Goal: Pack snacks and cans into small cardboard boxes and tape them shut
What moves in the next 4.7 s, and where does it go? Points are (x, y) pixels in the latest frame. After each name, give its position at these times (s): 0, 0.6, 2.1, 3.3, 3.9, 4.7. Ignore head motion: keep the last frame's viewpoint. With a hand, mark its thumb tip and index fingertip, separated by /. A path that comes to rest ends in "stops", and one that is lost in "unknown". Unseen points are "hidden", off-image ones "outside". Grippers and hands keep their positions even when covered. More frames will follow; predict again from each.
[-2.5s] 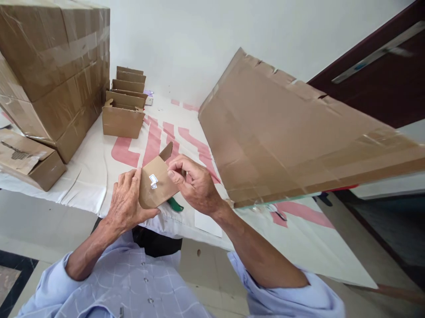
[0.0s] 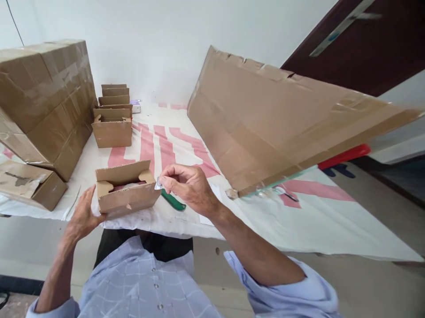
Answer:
small white sticker: (159, 183) (158, 203) (173, 206) (188, 208) (191, 208) (193, 208)
small white sticker: (158, 186) (158, 206) (172, 208) (186, 210) stops
left hand: (103, 210)/(96, 184) (165, 208)/(160, 216) (177, 212)/(171, 220) (182, 211)/(182, 220) (185, 212)/(184, 222) (188, 214)/(185, 225)
right hand: (158, 180)/(162, 186) (157, 200)/(162, 208) (179, 208)/(175, 215) (188, 211)/(191, 206) (192, 212)/(190, 210) (197, 204)/(194, 207)

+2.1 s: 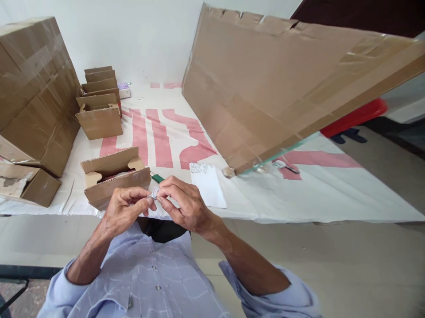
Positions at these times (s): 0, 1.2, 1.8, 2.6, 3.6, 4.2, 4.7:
small white sticker: (154, 193) (171, 194) (175, 194) (177, 193) (186, 191) (207, 182) (196, 172)
small white sticker: (153, 196) (169, 197) (172, 197) (172, 198) (174, 199) (173, 207) (176, 207)
left hand: (157, 200)/(154, 208) (166, 198)/(167, 206) (170, 198)/(171, 207) (172, 200)/(170, 210) (176, 201)/(172, 212) (174, 209)/(170, 219) (177, 209)/(173, 219)
right hand: (161, 195)/(157, 202) (171, 197)/(173, 192) (177, 198)/(173, 196) (180, 189)/(179, 193) (188, 190)/(185, 198) (207, 181)/(205, 186) (198, 173)/(195, 177)

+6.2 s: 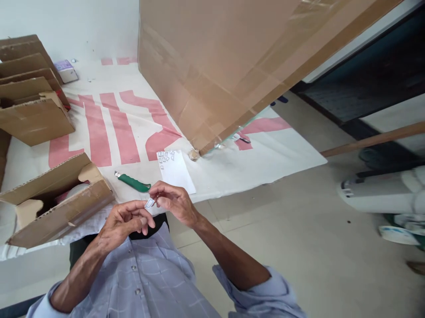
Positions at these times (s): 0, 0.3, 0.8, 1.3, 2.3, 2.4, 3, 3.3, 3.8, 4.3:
small open cardboard box with goods inside: (58, 202) (58, 202) (58, 202) (58, 202) (58, 202) (58, 202) (58, 202) (58, 202) (61, 214) (74, 206)
small white sticker: (150, 203) (149, 204) (150, 197) (165, 175) (166, 166) (166, 165) (165, 171) stops
left hand: (148, 220)/(154, 207) (149, 219)/(156, 204) (152, 214)/(156, 198) (150, 210)/(153, 194) (150, 213)/(154, 205) (149, 214)/(154, 205) (107, 252)/(112, 235) (6, 245)/outside (16, 265)/(33, 213) (57, 245)/(36, 208)
right hand: (156, 198)/(150, 196) (151, 202)/(151, 202) (153, 196)/(156, 200) (166, 175)/(168, 178) (168, 165)/(167, 168) (168, 165)/(167, 168) (168, 168)/(166, 171) (167, 168)/(164, 170) (83, 210)/(72, 203) (78, 226)/(78, 228)

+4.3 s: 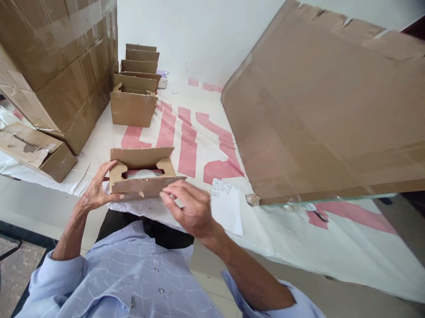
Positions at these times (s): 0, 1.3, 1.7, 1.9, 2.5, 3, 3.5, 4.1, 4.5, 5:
small open cardboard box with goods inside: (143, 175) hidden (122, 170) (148, 179) (161, 182) (163, 182) (170, 181) (171, 183) stops
small white sticker: hidden (145, 179) (145, 179) (145, 179) (145, 179) (145, 179) (145, 179) (167, 180) stops
right hand: (162, 191)/(160, 192) (162, 189)/(160, 184) (162, 184)/(161, 174) (178, 184)/(173, 177) (185, 189)/(181, 187) (213, 181)/(210, 183) (172, 175)/(165, 178) (176, 175)/(169, 182) (175, 173)/(170, 180) (178, 172)/(171, 180)

